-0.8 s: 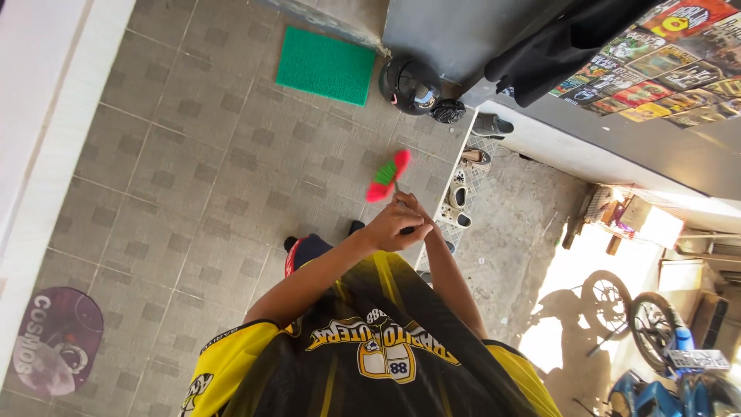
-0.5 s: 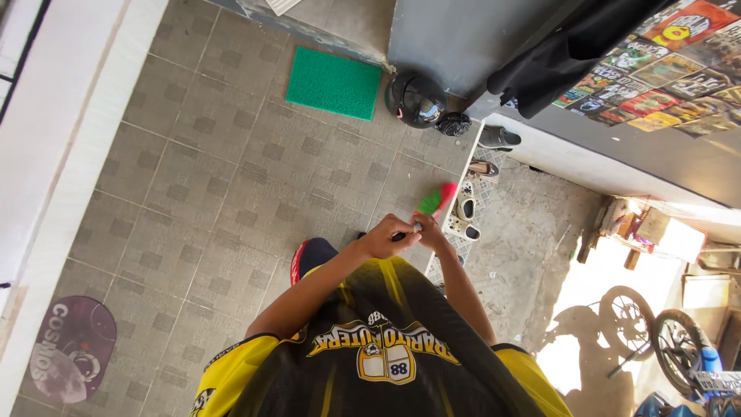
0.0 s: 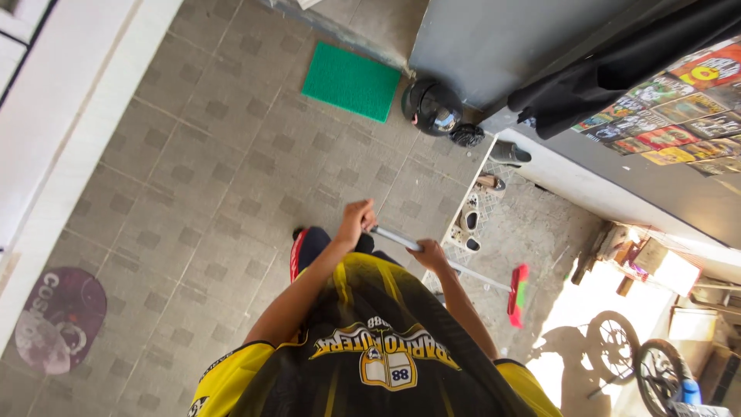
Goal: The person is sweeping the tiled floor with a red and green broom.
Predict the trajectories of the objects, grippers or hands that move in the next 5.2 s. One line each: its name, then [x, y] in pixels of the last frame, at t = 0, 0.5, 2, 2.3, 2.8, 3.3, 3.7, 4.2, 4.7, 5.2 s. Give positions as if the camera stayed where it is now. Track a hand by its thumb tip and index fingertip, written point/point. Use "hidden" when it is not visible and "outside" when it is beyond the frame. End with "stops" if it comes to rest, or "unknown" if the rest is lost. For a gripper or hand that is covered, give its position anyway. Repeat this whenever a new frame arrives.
red and green broom: [514, 293] [324, 144] [277, 81] [327, 90] [431, 125] [485, 153] [507, 179] [483, 224] [371, 279] [366, 304]
left hand: [369, 200]/[363, 220] [271, 231]/[266, 236] [339, 209]/[328, 200] [399, 239]/[381, 228] [506, 287]/[491, 279] [545, 240]/[521, 238] [463, 206]/[450, 212] [332, 236]/[335, 253] outside [421, 375]/[413, 382]
right hand: [407, 249]/[419, 253] [291, 203]/[308, 200] [299, 165]/[307, 160] [344, 181]/[351, 176] [427, 212]/[435, 210] [465, 198]/[473, 196] [445, 204]/[452, 207] [389, 247]/[398, 246] [329, 334]/[348, 324] [374, 312]/[379, 310]

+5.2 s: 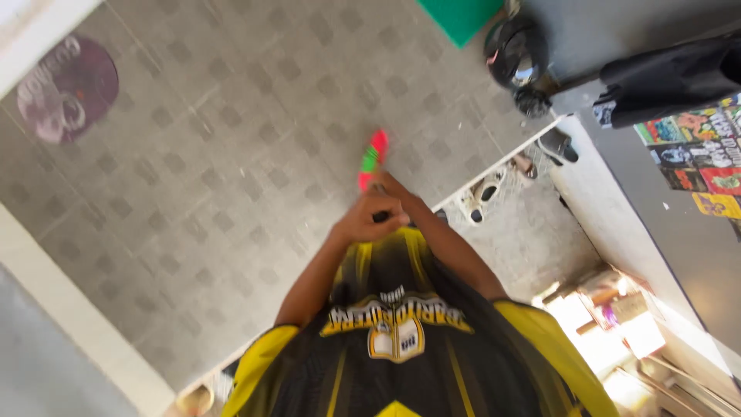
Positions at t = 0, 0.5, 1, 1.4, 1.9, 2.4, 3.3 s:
red and green broom: [373, 160] [561, 242] [474, 123] [321, 86] [352, 260] [323, 165] outside
left hand: [405, 217]/[393, 222] [392, 176]/[388, 191] [360, 169]/[365, 187] [390, 216]/[400, 224] [411, 177]/[412, 188] [509, 144]/[487, 144] [396, 45]/[392, 31]
right hand: [368, 192]/[374, 193] [441, 217]/[446, 215] [404, 164]/[406, 163] [358, 177]/[364, 169] [372, 233]/[368, 223] [377, 180]/[373, 168] [362, 65]/[364, 56]

